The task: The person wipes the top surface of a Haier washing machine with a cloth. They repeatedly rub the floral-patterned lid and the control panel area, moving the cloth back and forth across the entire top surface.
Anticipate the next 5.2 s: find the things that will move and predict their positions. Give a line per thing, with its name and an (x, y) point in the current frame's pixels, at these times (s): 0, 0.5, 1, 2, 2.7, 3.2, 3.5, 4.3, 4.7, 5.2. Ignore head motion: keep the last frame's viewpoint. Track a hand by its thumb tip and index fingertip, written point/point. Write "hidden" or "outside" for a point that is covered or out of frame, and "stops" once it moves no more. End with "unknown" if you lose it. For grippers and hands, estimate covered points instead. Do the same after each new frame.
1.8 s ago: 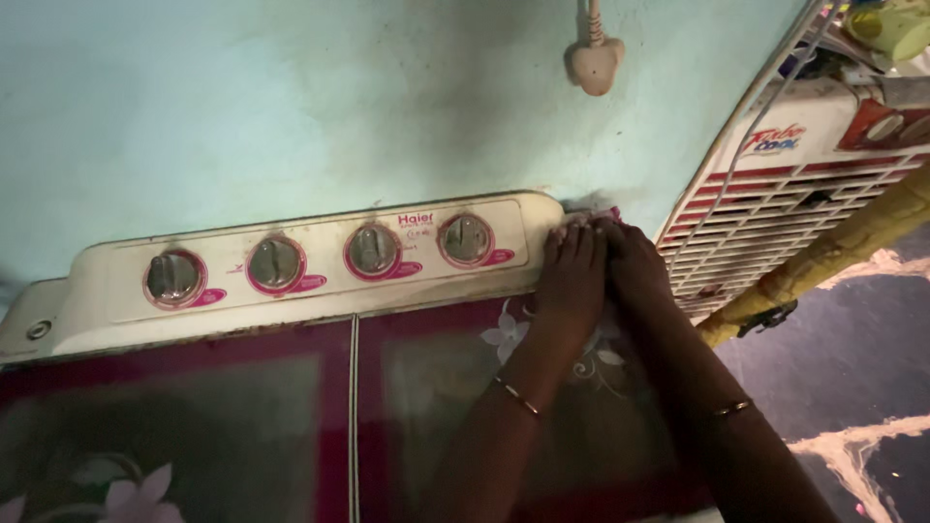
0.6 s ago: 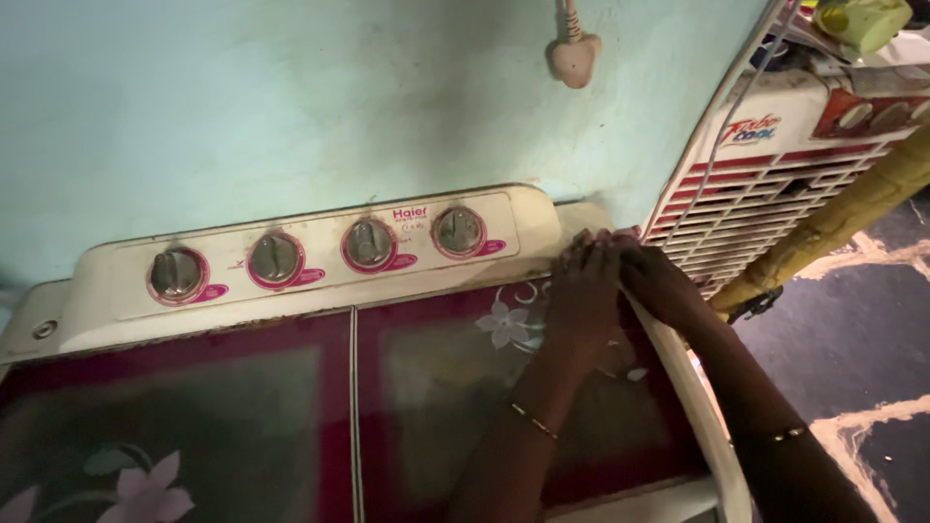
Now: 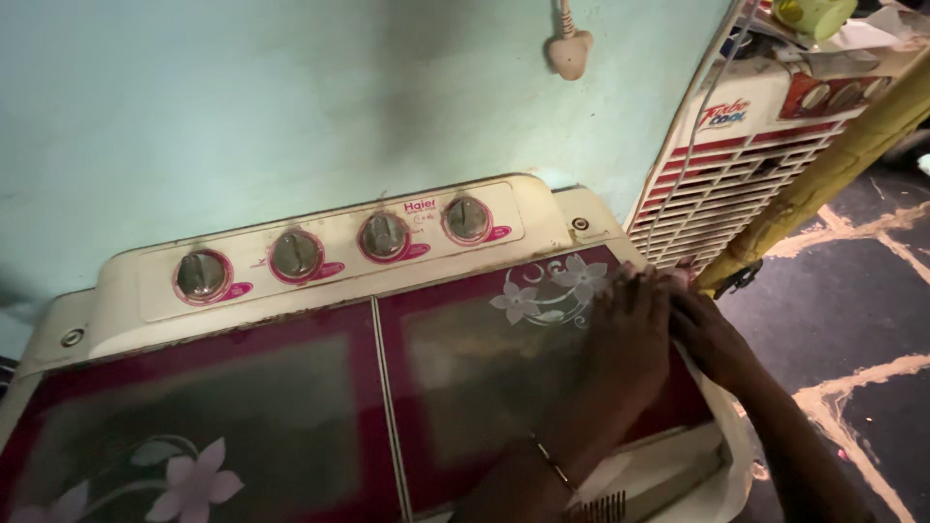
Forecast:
pink patterned cloth: (663, 282) (704, 359) (664, 418) (502, 394) (421, 291) (457, 275) (513, 265) (563, 231) (542, 189) (541, 180)
left hand: (660, 323)/(662, 281) (687, 406)/(703, 357) (637, 475)/(653, 432) (483, 466)/(484, 407) (426, 351)/(418, 297) (452, 334)/(450, 281) (509, 318)/(508, 268) (545, 262)/(555, 231) (537, 228)/(532, 189) (540, 209)/(534, 179)
right hand: (667, 329)/(658, 299) (703, 393)/(708, 367) (654, 462)/(649, 429) (499, 446)/(498, 388) (428, 326)/(422, 294) (463, 299)/(454, 275) (518, 289)/(509, 259) (562, 259)/(570, 224) (543, 217)/(543, 191) (554, 212)/(544, 190)

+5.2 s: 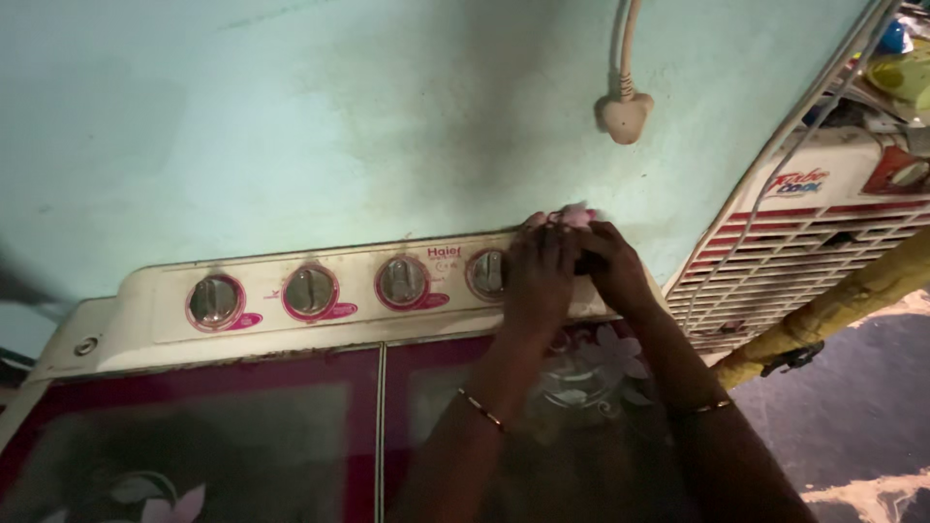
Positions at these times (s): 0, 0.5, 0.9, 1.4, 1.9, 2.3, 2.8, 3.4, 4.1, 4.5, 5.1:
pink patterned cloth: (573, 225) (630, 244) (642, 263) (566, 235) (537, 216) (496, 211) (456, 237) (470, 282) (399, 316) (379, 305) (366, 268)
left hand: (566, 259)/(563, 227) (642, 297)/(627, 249) (622, 313)/(634, 267) (540, 269)/(560, 233) (507, 236)/(526, 222) (473, 253)/(481, 234) (457, 284)/(445, 242) (460, 334)/(457, 283) (373, 360)/(393, 314) (361, 319)/(385, 299) (360, 269)/(376, 258)
right hand: (584, 259)/(576, 235) (641, 276)/(632, 247) (642, 287)/(637, 259) (556, 267)/(565, 246) (519, 253)/(529, 226) (489, 254)/(494, 207) (464, 250)/(460, 236) (474, 318)/(470, 292) (406, 338)/(419, 314) (379, 327)/(396, 311) (354, 291)/(373, 272)

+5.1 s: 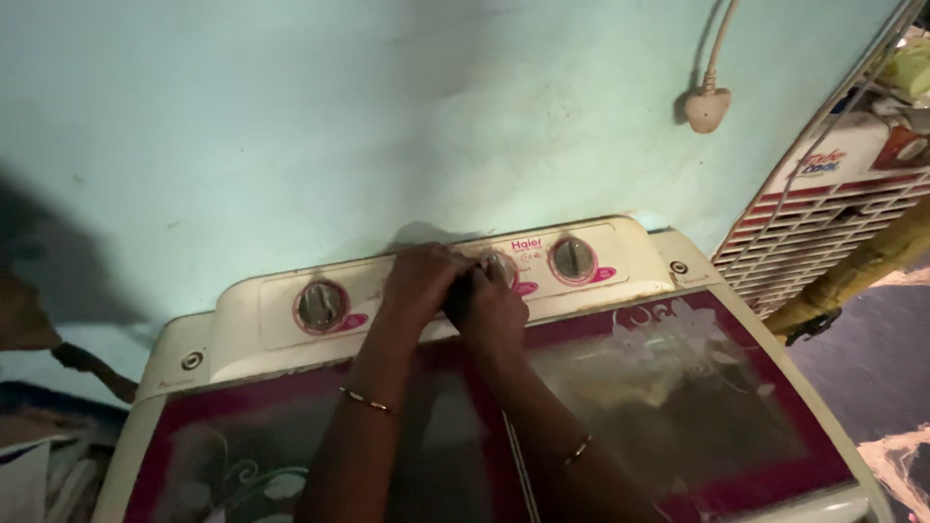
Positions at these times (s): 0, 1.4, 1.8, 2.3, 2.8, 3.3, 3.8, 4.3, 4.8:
pink patterned cloth: (464, 272) (379, 260) (376, 269) (392, 304) (337, 340) (283, 327) (274, 292) (249, 297) (232, 312)
left hand: (458, 273)/(470, 262) (376, 315)/(373, 263) (382, 289)/(392, 274) (390, 326)/(403, 308) (330, 377)/(333, 342) (292, 379)/(280, 329) (278, 334)/(257, 288) (258, 333)/(238, 293) (230, 343)/(222, 315)
right hand: (455, 294)/(470, 275) (382, 272)/(390, 249) (391, 306)/(396, 284) (410, 341)/(409, 324) (361, 381)/(350, 344) (305, 368)/(293, 334) (284, 327)/(269, 293) (265, 330)/(245, 301) (246, 341)/(227, 313)

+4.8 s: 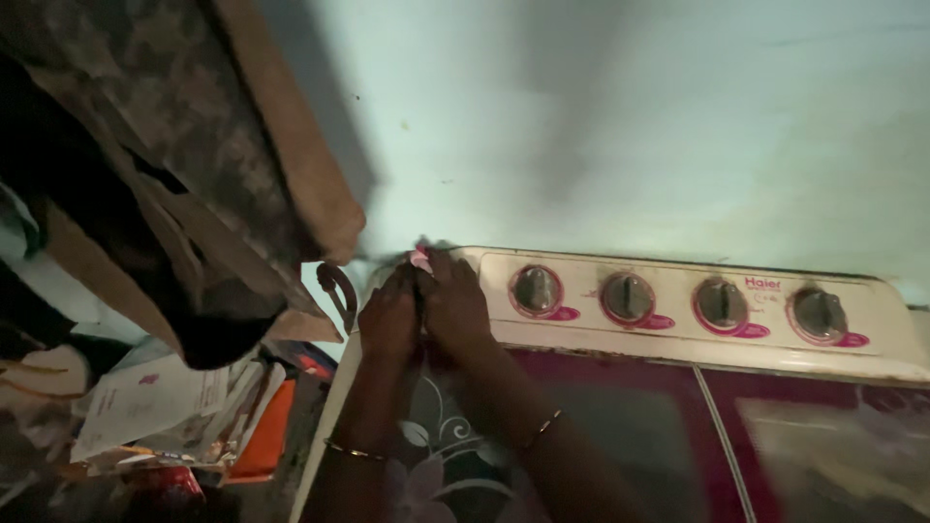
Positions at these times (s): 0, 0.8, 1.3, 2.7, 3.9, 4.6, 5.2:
pink patterned cloth: (420, 264) (412, 278) (410, 307) (359, 405) (366, 508) (424, 409) (403, 349)
left hand: (409, 291)/(407, 264) (403, 303)/(403, 283) (394, 332)/(400, 309) (350, 447)/(342, 400) outside/(351, 512) (427, 472)/(412, 412) (423, 388)/(404, 343)
right hand: (429, 294)/(419, 264) (418, 300)/(411, 278) (415, 348)/(407, 322) (359, 455)/(353, 430) outside (425, 466)/(419, 417) (406, 385)/(397, 338)

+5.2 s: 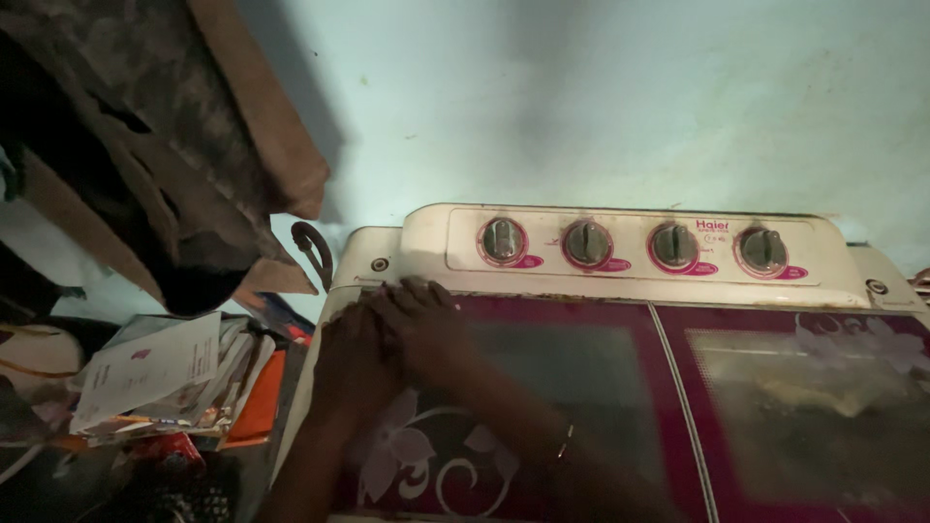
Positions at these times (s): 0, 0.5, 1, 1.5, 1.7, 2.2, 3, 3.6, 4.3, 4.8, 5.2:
pink patterned cloth: (381, 305) (394, 312) (430, 298) (484, 296) (519, 298) (575, 303) (478, 308) (390, 300) (382, 312) (374, 350) (358, 381)
left hand: (401, 341)/(382, 301) (407, 330)/(397, 301) (437, 328)/(423, 288) (492, 327)/(480, 297) (518, 337)/(506, 292) (575, 330)/(559, 286) (463, 337)/(459, 313) (378, 329)/(375, 302) (364, 341)/(361, 303) (360, 389)/(354, 344) (345, 432)/(339, 377)
right hand: (384, 339)/(374, 295) (392, 333)/(385, 303) (437, 325)/(426, 299) (494, 320)/(485, 296) (525, 324)/(513, 301) (580, 333)/(575, 306) (467, 339)/(475, 303) (385, 336)/(383, 299) (380, 358)/(373, 323) (377, 405)/(363, 366) (360, 447)/(346, 398)

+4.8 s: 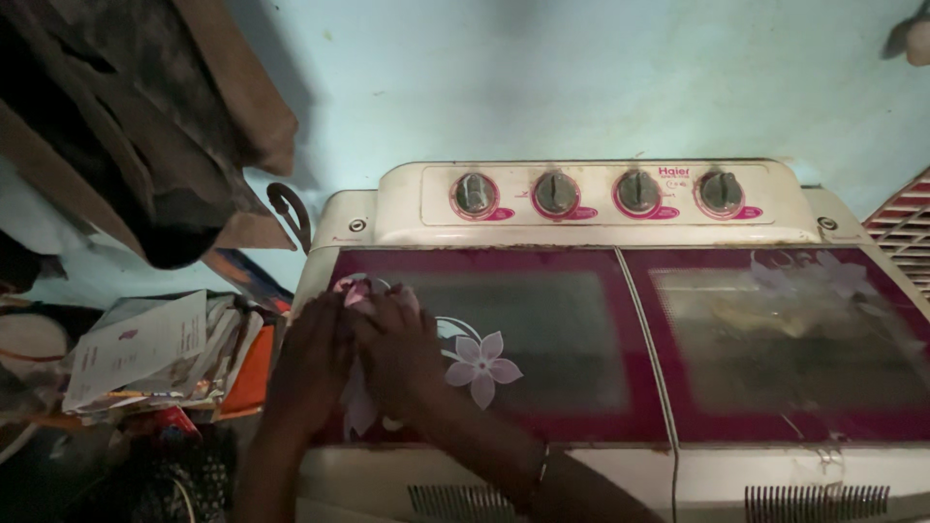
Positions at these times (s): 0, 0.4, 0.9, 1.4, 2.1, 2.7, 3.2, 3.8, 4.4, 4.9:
pink patterned cloth: (359, 299) (346, 326) (343, 372) (346, 399) (408, 429) (490, 441) (548, 445) (494, 423) (429, 336) (398, 278)
left hand: (348, 336)/(340, 294) (336, 374)/(327, 325) (318, 412)/(313, 363) (326, 436)/(321, 390) (394, 470)/(394, 424) (471, 488)/(475, 436) (530, 491)/(523, 441) (484, 460)/(481, 407) (420, 384)/(412, 329) (394, 315)/(381, 275)
right hand: (365, 350)/(350, 313) (350, 384)/(335, 339) (343, 433)/(313, 401) (349, 466)/(317, 434) (422, 484)/(401, 460) (522, 509)/(493, 482) (571, 504)/(553, 472) (508, 479)/(488, 447) (448, 435)/(424, 351) (403, 323)/(397, 278)

